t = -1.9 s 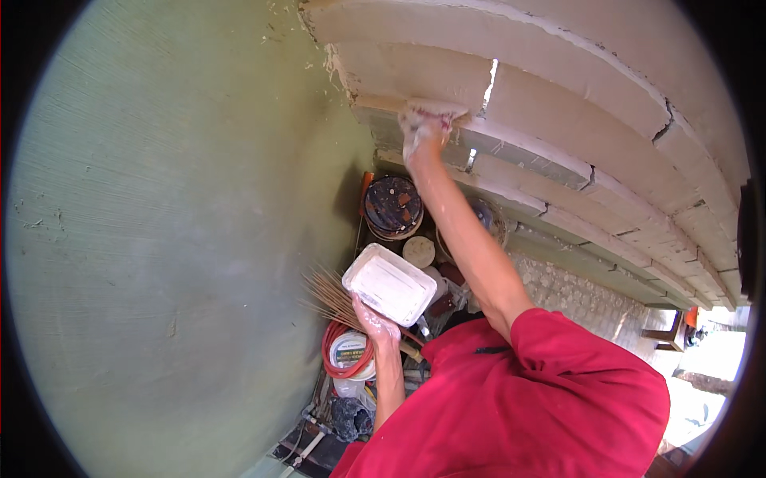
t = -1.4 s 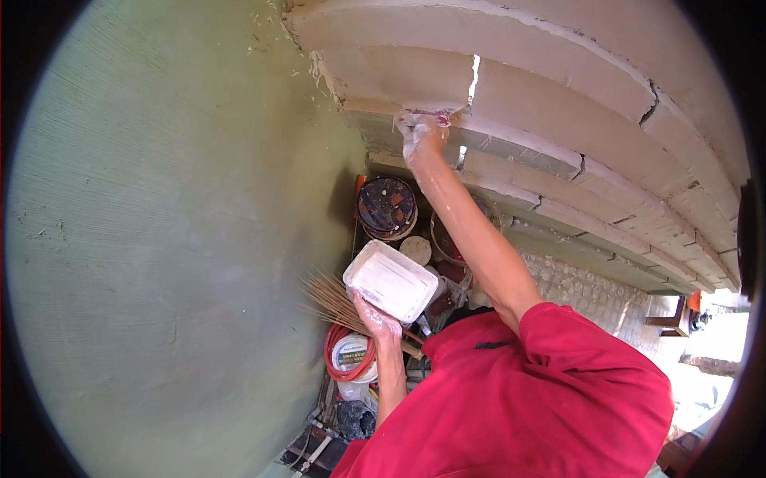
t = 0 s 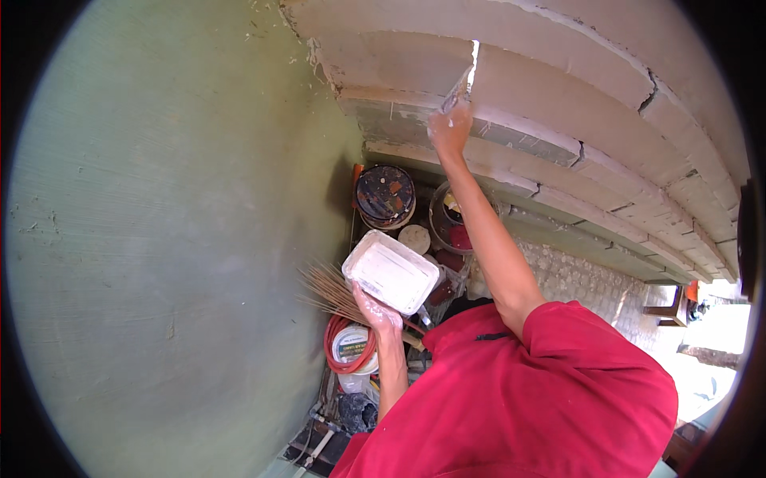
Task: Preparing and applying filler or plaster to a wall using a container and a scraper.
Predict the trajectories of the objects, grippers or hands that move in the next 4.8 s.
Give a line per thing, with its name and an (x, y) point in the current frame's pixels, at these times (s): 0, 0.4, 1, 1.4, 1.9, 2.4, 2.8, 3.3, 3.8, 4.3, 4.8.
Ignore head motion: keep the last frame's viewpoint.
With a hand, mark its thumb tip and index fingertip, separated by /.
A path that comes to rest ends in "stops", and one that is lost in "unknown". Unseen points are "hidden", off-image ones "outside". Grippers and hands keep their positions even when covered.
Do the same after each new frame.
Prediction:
red plastic scraper: (458, 91) (377, 74) (399, 70) (385, 124) (563, 217) (638, 301) (667, 356) (678, 381) (686, 382) (696, 370) (704, 350)
rectangular plastic filler container: (391, 272) (380, 279) (378, 276) (384, 276) (500, 234) (614, 284) (659, 336) (675, 362) (685, 368) (696, 359) (702, 340)
left hand: (351, 282)/(360, 264) (341, 292)/(350, 271) (338, 288)/(349, 269) (341, 287)/(354, 267) (470, 211)/(485, 204) (623, 251)/(625, 257) (679, 313)/(674, 321) (695, 343)/(688, 351) (701, 353)/(695, 360) (709, 345)/(704, 350) (713, 328)/(708, 333)
right hand: (439, 113)/(444, 110) (359, 99)/(363, 93) (367, 99)/(378, 86) (389, 147)/(378, 138) (573, 220)/(561, 208) (645, 303)/(645, 300) (672, 358)/(671, 355) (681, 386)/(679, 383) (687, 385)/(686, 385) (697, 372)/(696, 371) (706, 351)/(705, 350)

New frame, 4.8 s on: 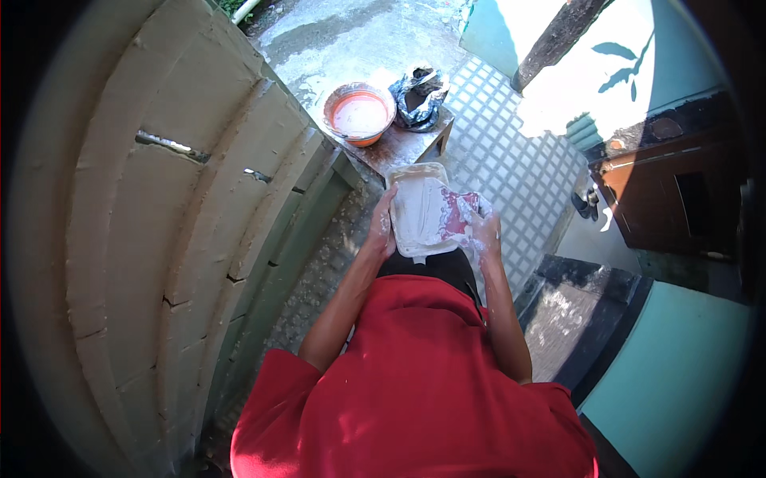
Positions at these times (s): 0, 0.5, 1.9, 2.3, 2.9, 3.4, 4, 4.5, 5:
red plastic scraper: (452, 213) (430, 119) (367, 130) (368, 134) (369, 131) (365, 128) (367, 136) (372, 132) (366, 130)
rectangular plastic filler container: (423, 212) (364, 153) (389, 145) stops
left hand: (394, 184)/(415, 184) (333, 148)/(343, 147) (391, 148)/(378, 156) (362, 136)/(354, 142) (363, 129)/(349, 134) (362, 129)/(347, 129) (344, 142)/(348, 147) (353, 138)/(350, 143) (362, 130)/(353, 130)
right hand: (462, 204)/(458, 204) (441, 113)/(436, 110) (375, 129)/(380, 130) (369, 127)/(369, 128) (372, 119)/(369, 118) (368, 116)/(365, 115) (369, 124)/(368, 122) (374, 120)/(373, 118) (369, 119)/(365, 116)

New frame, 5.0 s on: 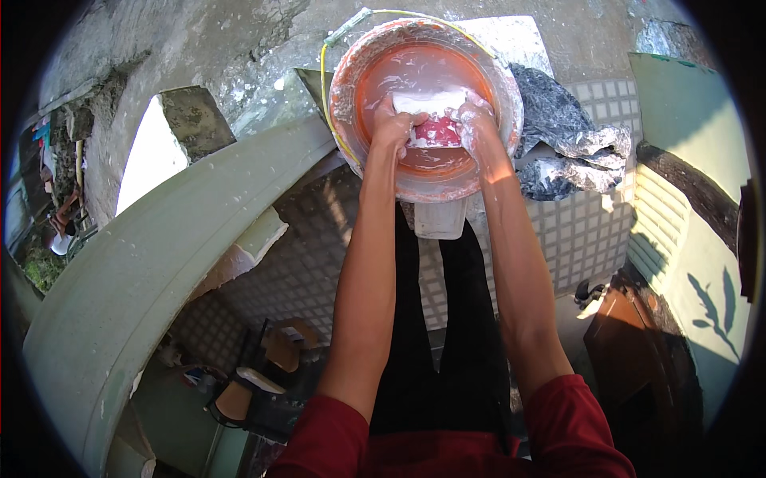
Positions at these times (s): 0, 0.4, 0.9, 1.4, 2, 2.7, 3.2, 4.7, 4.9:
red plastic scraper: (433, 119) (436, 119) (437, 124) (433, 123) (430, 123) (435, 119) (433, 121) (450, 123) (448, 121)
left hand: (427, 116)/(410, 97) (429, 111)/(420, 97) (422, 106)/(418, 103) (415, 111)/(411, 96) (398, 104)/(404, 108) (425, 115)/(407, 88) (427, 121)/(413, 96) (416, 108)/(420, 112) (410, 108)/(401, 107)
right hand: (453, 107)/(450, 90) (457, 100)/(456, 96) (453, 108)/(451, 97) (454, 108)/(455, 102) (454, 107)/(458, 94) (455, 108)/(448, 98) (457, 111)/(453, 102) (465, 120)/(465, 100) (459, 119)/(458, 100)

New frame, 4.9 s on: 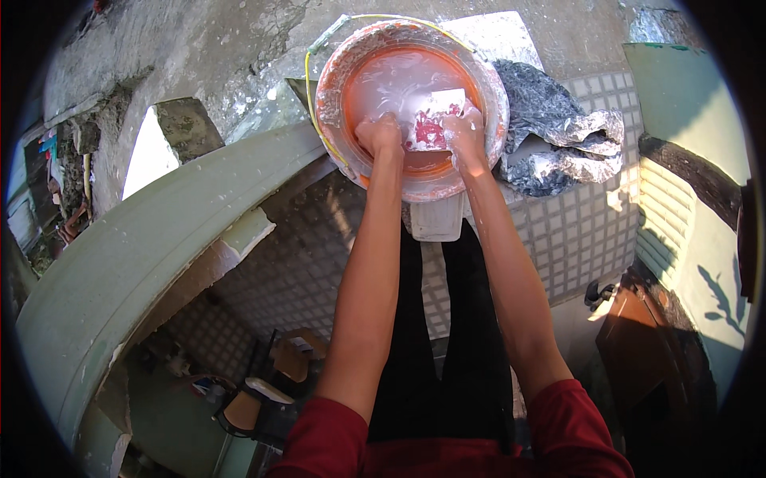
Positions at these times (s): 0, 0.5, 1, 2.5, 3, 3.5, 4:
red plastic scraper: (432, 122) (424, 120) (419, 121) (421, 120) (415, 120) stops
left hand: (395, 112)/(386, 112) (391, 113)/(385, 111) (408, 108)/(404, 101) (384, 96)/(389, 102) (401, 108)/(396, 102) (396, 104)/(392, 106) (404, 111)/(398, 108)
right hand: (442, 118)/(440, 100) (437, 117)/(434, 93) (433, 119)/(429, 106) (436, 123)/(429, 108) (436, 121)/(428, 108) (435, 123)/(433, 109) (433, 122)/(424, 106)

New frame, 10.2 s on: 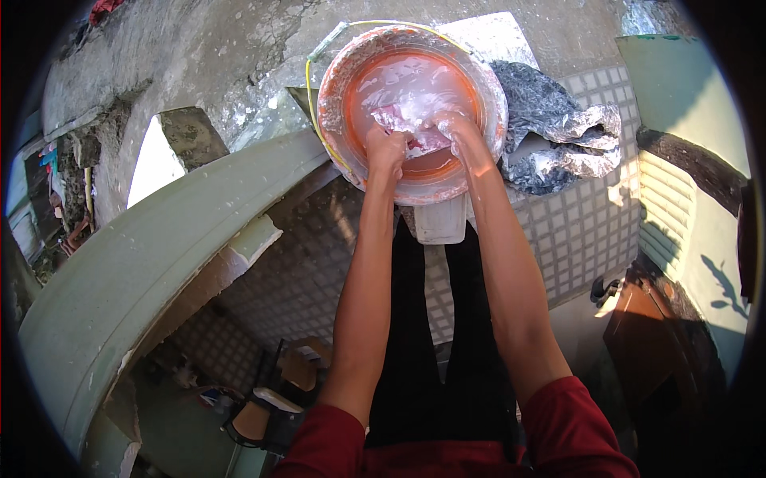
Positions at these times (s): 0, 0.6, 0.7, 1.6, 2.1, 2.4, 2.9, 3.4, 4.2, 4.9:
red plastic scraper: (414, 128) (427, 128) (427, 132) (412, 125) (415, 124) (417, 118) (425, 121) (434, 132) (419, 123) (418, 125)
left hand: (410, 134)/(404, 119) (423, 137)/(420, 120) (418, 139)/(416, 123) (413, 133)/(408, 120) (416, 129)/(409, 114) (409, 113)/(404, 109) (401, 97)/(394, 101) (407, 109)/(391, 108) (410, 113)/(402, 118) (409, 114)/(402, 108)
right hand: (430, 117)/(427, 115) (436, 105)/(435, 108) (429, 99)/(428, 101) (421, 109)/(434, 90) (428, 101)/(439, 86) (433, 111)/(430, 95) (433, 108)/(435, 103) (441, 102)/(440, 101) (435, 125)/(432, 117) (437, 129)/(439, 107)

